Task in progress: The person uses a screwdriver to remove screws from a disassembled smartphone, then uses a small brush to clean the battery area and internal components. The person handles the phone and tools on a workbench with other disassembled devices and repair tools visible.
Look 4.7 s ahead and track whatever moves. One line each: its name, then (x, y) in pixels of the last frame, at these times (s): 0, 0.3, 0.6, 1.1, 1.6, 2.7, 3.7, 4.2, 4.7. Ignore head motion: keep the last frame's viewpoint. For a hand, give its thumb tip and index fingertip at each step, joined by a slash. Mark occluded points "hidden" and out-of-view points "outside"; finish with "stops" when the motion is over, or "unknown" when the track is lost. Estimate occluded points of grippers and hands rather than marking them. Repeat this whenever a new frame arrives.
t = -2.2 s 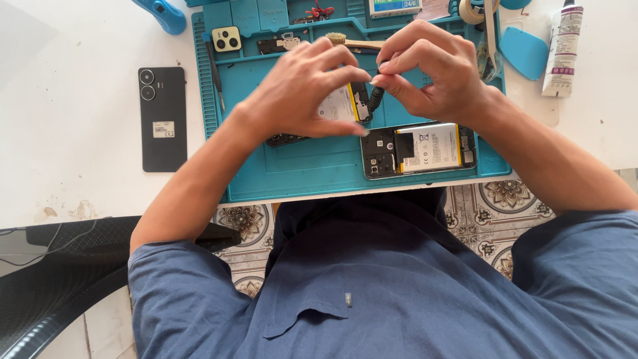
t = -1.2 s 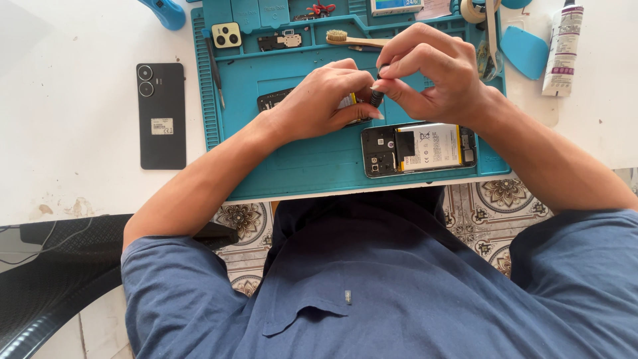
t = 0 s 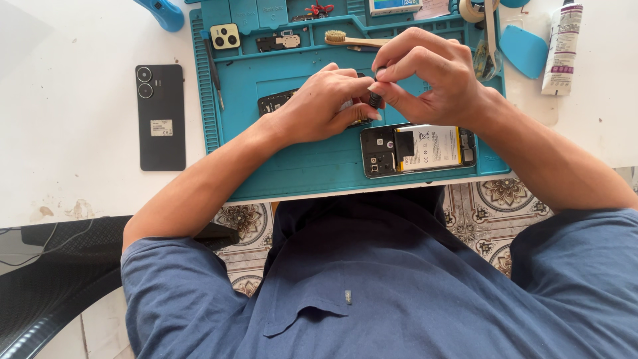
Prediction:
black precision screwdriver: (375, 97) (375, 98) (375, 101) (376, 104) (377, 106) (388, 88) (380, 104) (371, 93) (371, 94)
left hand: (376, 119)/(376, 109) (377, 123)/(370, 106) (376, 129)/(373, 105) (380, 127)/(371, 103) (374, 139)/(366, 102) (360, 109)/(355, 98) (358, 130)/(362, 119) (357, 135)/(361, 122) (355, 135)/(362, 123)
right hand: (374, 88)/(390, 78) (373, 89)/(390, 81) (375, 90)/(392, 86) (377, 100)/(398, 101) (378, 101)/(399, 101) (399, 54)/(421, 62) (379, 85)/(397, 82) (365, 99)/(363, 73) (366, 100)/(362, 75)

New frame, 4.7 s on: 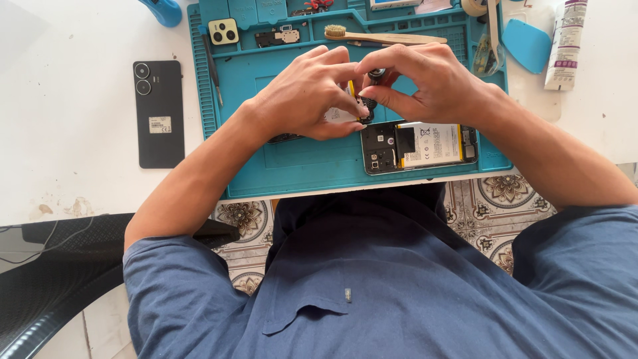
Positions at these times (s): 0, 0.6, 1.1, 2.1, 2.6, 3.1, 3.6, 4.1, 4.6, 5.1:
black precision screwdriver: (372, 88) (373, 87) (373, 96) (382, 98) (387, 79) (390, 69) (392, 64) (389, 64) (368, 98) (366, 104)
left hand: (355, 130)/(362, 117) (356, 130)/(363, 116) (357, 129)/(359, 117) (357, 125)/(360, 114) (361, 119)/(362, 115) (361, 122)/(355, 117) (359, 123)/(348, 119) (319, 50)/(315, 53) (313, 35)/(303, 35) (345, 95)/(336, 81)
right hand: (367, 94)/(362, 68) (366, 95)/(364, 74) (364, 108)/(363, 85) (375, 88)/(380, 72) (389, 60)/(392, 48) (394, 45)/(397, 37) (395, 41)/(401, 31) (392, 43)/(394, 30) (364, 82)/(366, 68) (362, 96)/(366, 76)

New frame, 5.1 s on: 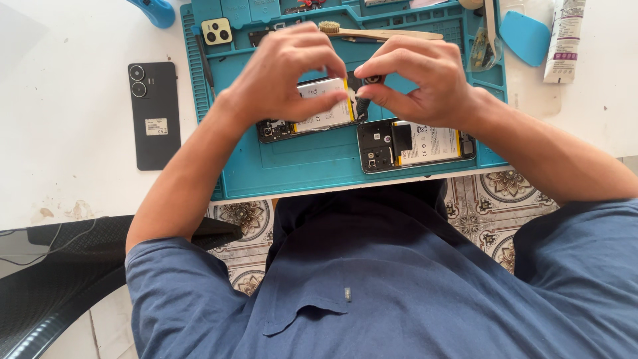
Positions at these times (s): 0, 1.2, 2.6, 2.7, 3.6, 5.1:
black precision screwdriver: (364, 101) (363, 109) (378, 85) (385, 63) (362, 29) (382, 24)
opened smartphone with exposed battery: (311, 108) (309, 108) (311, 108) (309, 107) (309, 107) (359, 92)
left hand: (343, 92)/(333, 78) (357, 153)/(341, 104) (352, 107)/(352, 80) (343, 88)/(346, 68) (328, 50)/(327, 42) (337, 136)/(336, 62)
right hand: (360, 93)/(363, 73) (351, 129)/(360, 101) (375, 71)/(383, 57) (384, 52)/(392, 37) (383, 20)/(391, 9) (405, 7)/outside

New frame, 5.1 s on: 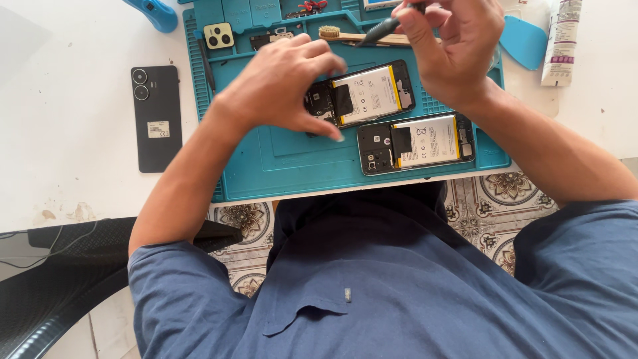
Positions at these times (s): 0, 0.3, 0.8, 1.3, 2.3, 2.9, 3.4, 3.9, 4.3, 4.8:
black precision screwdriver: (382, 29) (361, 65) (357, 99) (346, 105) (354, 102) (360, 40) (358, 38) (359, 72) (356, 80) (349, 87)
left hand: (337, 139)/(337, 66) (323, 136)/(333, 72) (327, 133)/(338, 70) (350, 133)/(357, 105) (338, 134)/(304, 101) (326, 58)/(320, 47) (328, 60)/(322, 54) (328, 60)/(325, 54) (347, 106)/(343, 85) (346, 110)/(345, 85)
right hand: (404, 13)/(407, 1) (375, 50)/(378, 35) (360, 88)/(363, 73) (348, 110)/(336, 95) (355, 108)/(353, 85) (380, 33)/(390, 10) (377, 30)/(385, 12) (376, 55)/(383, 37) (365, 72)/(368, 48) (354, 83)/(346, 66)

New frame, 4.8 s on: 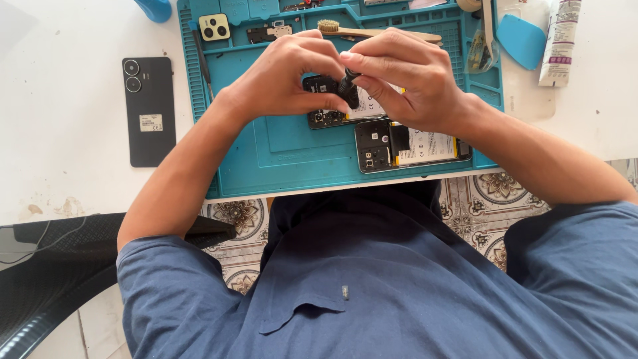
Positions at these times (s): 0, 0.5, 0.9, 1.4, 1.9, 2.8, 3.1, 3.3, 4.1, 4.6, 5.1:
black precision screwdriver: (348, 83) (347, 86) (350, 83) (351, 85) (352, 83) (354, 33) (361, 53) (356, 67) (351, 56) (334, 46) (342, 52)
left hand: (344, 106)/(343, 81) (347, 121)/(327, 82) (345, 111)/(316, 89) (346, 107)/(321, 84) (337, 64)/(325, 63) (321, 51)/(317, 42) (318, 45)/(313, 38) (323, 46)/(316, 39) (345, 70)/(349, 54) (345, 81)/(341, 57) (353, 82)/(331, 51)
right hand: (353, 79)/(345, 62) (343, 98)/(340, 72) (347, 93)/(353, 68) (348, 99)/(352, 73) (357, 84)/(356, 63) (375, 30)/(384, 17) (378, 41)/(387, 28) (366, 61)/(377, 44) (359, 54)/(350, 33) (331, 62)/(334, 38) (336, 53)/(367, 24)

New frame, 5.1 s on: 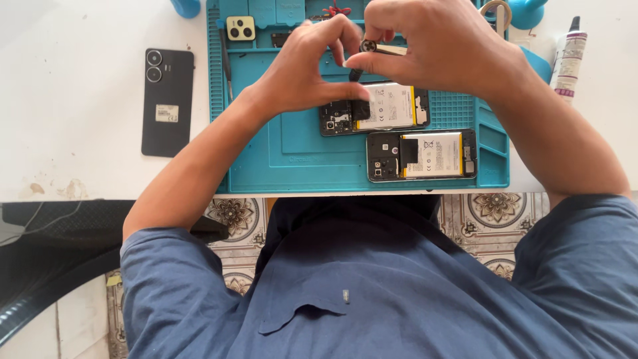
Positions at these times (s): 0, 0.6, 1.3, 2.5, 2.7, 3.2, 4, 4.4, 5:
black precision screwdriver: (359, 66) (355, 61) (363, 66) (372, 66) (366, 66) (358, 65) (361, 63) (364, 63) (356, 71)
wooden toothbrush: (392, 50) (398, 51) hidden hidden hidden (405, 56) (401, 63) (401, 63) hidden
left hand: (366, 95)/(348, 64) (362, 92)/(338, 72) (369, 91)/(353, 70) (374, 92)/(358, 71) (372, 94)/(350, 70) (368, 96)/(339, 74) (370, 94)/(344, 74) (370, 92)/(343, 73) (358, 102)/(332, 74)
right hand: (354, 66)/(386, 42) (431, 66)/(435, 45) (480, 40)/(478, 29) (476, 30)/(472, 16) (480, 32)/(475, 17) (450, 44)/(459, 37) outside/(383, 327) (365, 142)/(356, 134) (365, 81)/(366, 54)

